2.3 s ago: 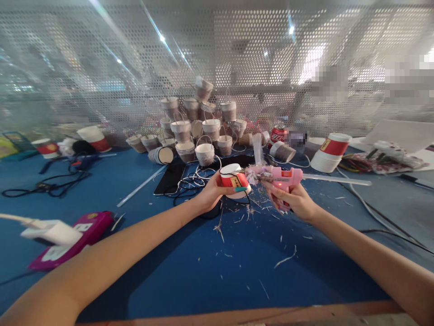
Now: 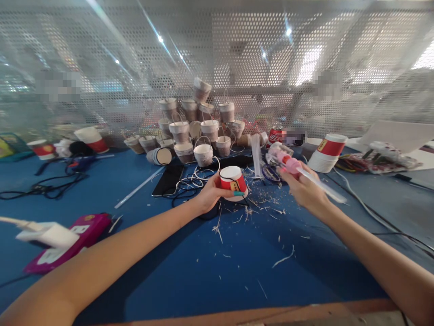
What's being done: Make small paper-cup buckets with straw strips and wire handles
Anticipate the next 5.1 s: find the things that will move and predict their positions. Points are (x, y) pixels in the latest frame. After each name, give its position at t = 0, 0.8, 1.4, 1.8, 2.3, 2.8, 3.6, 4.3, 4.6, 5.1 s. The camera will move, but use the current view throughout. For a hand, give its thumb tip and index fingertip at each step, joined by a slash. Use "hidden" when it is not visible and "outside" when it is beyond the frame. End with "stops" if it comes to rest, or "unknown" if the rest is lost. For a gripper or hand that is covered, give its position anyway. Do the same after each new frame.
red and white paper cup: (233, 183) (237, 185) (239, 187) (240, 189) (240, 188) (241, 189) (244, 194) (247, 198) (247, 200) (248, 202)
pink hot glue gun: (288, 163) (321, 194) stops
thin black cord: (238, 187) (249, 186) (259, 180) (262, 177) (260, 177) (260, 178) (262, 184) (262, 190) (262, 193) (263, 198)
left hand: (236, 195)/(234, 174) (243, 196)/(237, 177) (246, 199)/(240, 179) (246, 197)/(243, 180) (244, 196)/(242, 179) (244, 200)/(244, 180) (245, 208)/(248, 182) (245, 215)/(251, 187) (246, 217)/(253, 189) (246, 221)/(254, 191)
right hand: (279, 171)/(283, 174) (252, 195)/(252, 191) (273, 178)/(273, 192) (277, 172)/(289, 187) (271, 174)/(282, 185) (269, 174)/(279, 185) (266, 176)/(277, 189) (263, 179)/(271, 192) (262, 181)/(267, 192) (261, 185)/(265, 194)

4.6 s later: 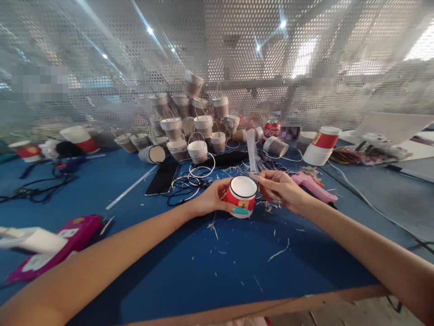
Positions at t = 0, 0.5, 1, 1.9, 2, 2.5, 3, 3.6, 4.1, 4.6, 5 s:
red and white paper cup: (241, 197) (242, 199) (243, 200) (234, 189) (232, 187) (228, 181) (223, 176) (221, 175) (224, 174) (223, 177) (227, 176)
pink hot glue gun: (314, 187) (314, 187) (314, 187) (314, 187) (314, 187) (314, 187) (314, 187) (314, 187) (300, 180) (291, 176) (279, 172)
thin black cord: (256, 188) (257, 194) (257, 195) (252, 176) (249, 176) (242, 175) (240, 176) (233, 180) (235, 172) (234, 177) (237, 177)
left hand: (240, 213)/(247, 184) (240, 217)/(249, 187) (240, 218)/(248, 184) (233, 194)/(236, 178) (232, 193)/(233, 177) (232, 186)/(228, 171) (236, 189)/(222, 165) (234, 185)/(221, 165) (230, 181)/(222, 166) (232, 184)/(223, 167) (232, 187)/(230, 169)
right hand: (256, 177)/(262, 188) (255, 180)/(260, 189) (254, 182)/(259, 189) (271, 163)/(260, 175) (271, 165)/(261, 173) (283, 173)/(292, 164) (269, 197)/(258, 181) (257, 205)/(248, 201) (289, 175)/(305, 169) unknown

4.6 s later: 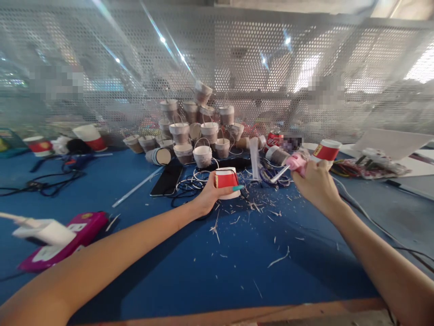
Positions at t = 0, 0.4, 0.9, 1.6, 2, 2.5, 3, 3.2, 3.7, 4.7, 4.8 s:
pink hot glue gun: (293, 185) (282, 180) (280, 185) (280, 186) (280, 185) (281, 184) (282, 184) (283, 183) (283, 182) (288, 173) (289, 175)
left hand: (236, 189)/(227, 173) (236, 192)/(235, 174) (237, 197)/(236, 177) (239, 198)/(237, 177) (237, 198)/(236, 177) (237, 198)/(236, 176) (237, 197)/(236, 174) stops

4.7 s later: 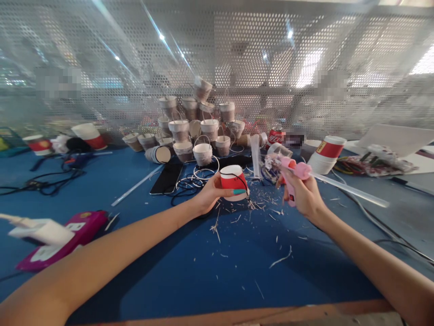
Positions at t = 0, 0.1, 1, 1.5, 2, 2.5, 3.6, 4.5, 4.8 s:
red and white paper cup: (233, 182) (233, 182) (236, 186) (239, 188) (238, 187) (237, 187) (241, 192) (242, 195) (243, 196)
pink hot glue gun: (290, 171) (292, 173) (313, 202) stops
thin black cord: (243, 183) (243, 183) (253, 186) (260, 180) (260, 176) (259, 177) (259, 182) (259, 186) (260, 188)
left hand: (237, 194)/(235, 175) (236, 193)/(234, 175) (242, 199)/(238, 176) (241, 199)/(242, 177) (240, 198)/(241, 179) (239, 199)/(240, 178) (240, 207)/(245, 181) (241, 213)/(247, 184) (241, 214)/(248, 184)

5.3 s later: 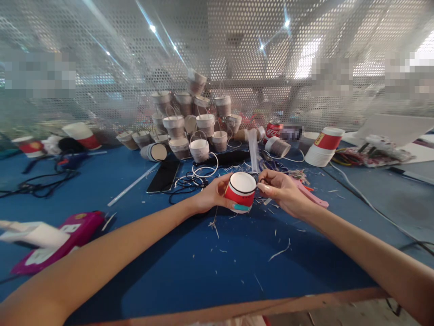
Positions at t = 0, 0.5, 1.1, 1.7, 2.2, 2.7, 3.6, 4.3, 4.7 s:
red and white paper cup: (241, 192) (240, 191) (241, 192) (241, 191) (241, 191) (232, 186) (229, 181) stops
pink hot glue gun: (311, 195) (311, 195) (311, 195) (311, 195) (311, 195) (311, 195) (311, 195) (291, 163) (278, 172)
thin black cord: (256, 186) (254, 187) (255, 187) (255, 187) (255, 186) (250, 177) (250, 175) (240, 173) (240, 172)
left hand: (239, 210)/(246, 179) (240, 209)/(246, 178) (239, 209)/(247, 179) (240, 209)/(247, 179) (240, 208)/(246, 179) (231, 188)/(241, 181) (229, 185)/(235, 171) (221, 177)/(232, 167) (222, 179)/(235, 169)
right hand: (259, 186)/(264, 187) (254, 182)/(265, 187) (248, 187)/(264, 189) (253, 179)/(262, 189) (255, 177)/(263, 191) (257, 175)/(258, 193) (267, 177)/(271, 172) (284, 167)/(292, 176) (283, 171)/(269, 183)

